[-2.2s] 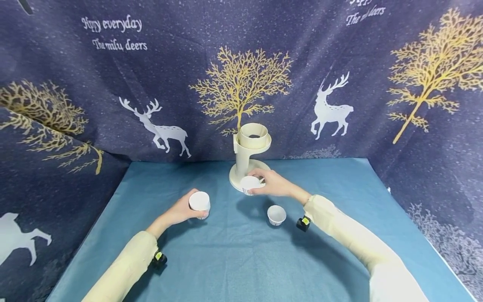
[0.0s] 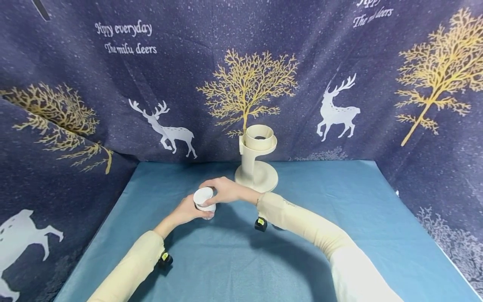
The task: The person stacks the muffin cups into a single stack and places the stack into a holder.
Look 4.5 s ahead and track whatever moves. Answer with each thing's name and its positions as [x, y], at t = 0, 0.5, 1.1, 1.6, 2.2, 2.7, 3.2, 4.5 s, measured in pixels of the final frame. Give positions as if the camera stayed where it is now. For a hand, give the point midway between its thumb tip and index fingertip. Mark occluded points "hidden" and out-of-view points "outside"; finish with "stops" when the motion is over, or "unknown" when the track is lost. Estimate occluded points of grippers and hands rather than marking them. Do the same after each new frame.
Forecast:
white paper muffin cup: [281, 218] [281, 218] [281, 218] [281, 218] [281, 218] [281, 218] [276, 213] [242, 203]
right hand: [200, 199] [201, 201] [220, 194] [245, 193] [272, 212] [279, 220] [271, 215] [239, 205]

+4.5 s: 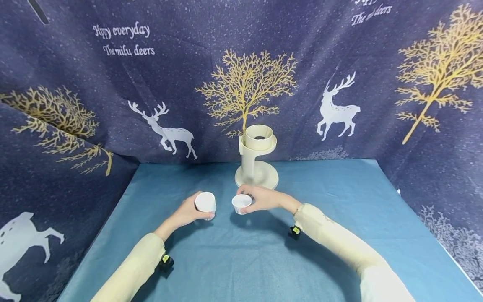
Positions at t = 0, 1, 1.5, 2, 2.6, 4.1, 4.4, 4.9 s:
white paper muffin cup: [241, 204] [217, 192] [206, 194] [203, 200] [205, 201] hidden hidden hidden
right hand: [238, 206] [212, 193] [201, 192] [199, 200] [200, 200] [203, 208] [204, 206] [210, 206]

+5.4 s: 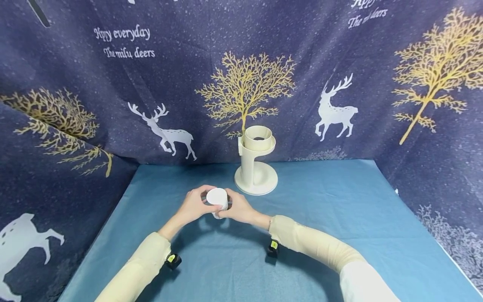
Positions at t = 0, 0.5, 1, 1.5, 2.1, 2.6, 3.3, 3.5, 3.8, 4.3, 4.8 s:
stack of white muffin cups: [217, 200] [225, 198] [231, 198] [234, 198] [240, 195] [246, 188] [252, 183] [254, 183] [254, 181] [255, 174] [254, 168]
left hand: [218, 198] [227, 196] [231, 195] [235, 195] [241, 190] [246, 185] [252, 179] [253, 179] [255, 177] [253, 169] [253, 164]
right hand: [216, 204] [224, 202] [229, 201] [232, 201] [238, 197] [244, 191] [251, 186] [252, 184] [254, 180] [254, 173] [255, 166]

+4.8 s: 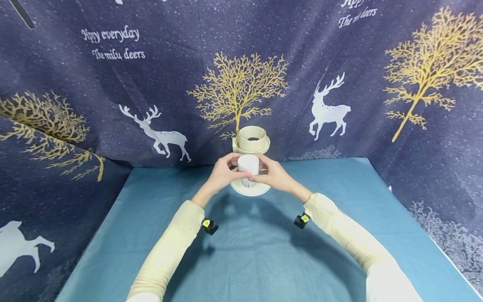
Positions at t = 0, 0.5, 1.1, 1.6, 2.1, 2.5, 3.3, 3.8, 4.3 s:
stack of white muffin cups: [248, 169] [249, 158] [249, 143] [250, 131] [250, 122] [252, 120] [252, 129] [251, 133] [251, 133]
left hand: [247, 165] [247, 151] [245, 135] [245, 123] [244, 114] [246, 111] [249, 126] [249, 129] [249, 131]
right hand: [249, 167] [250, 154] [253, 137] [255, 126] [255, 114] [258, 113] [255, 126] [256, 129] [256, 131]

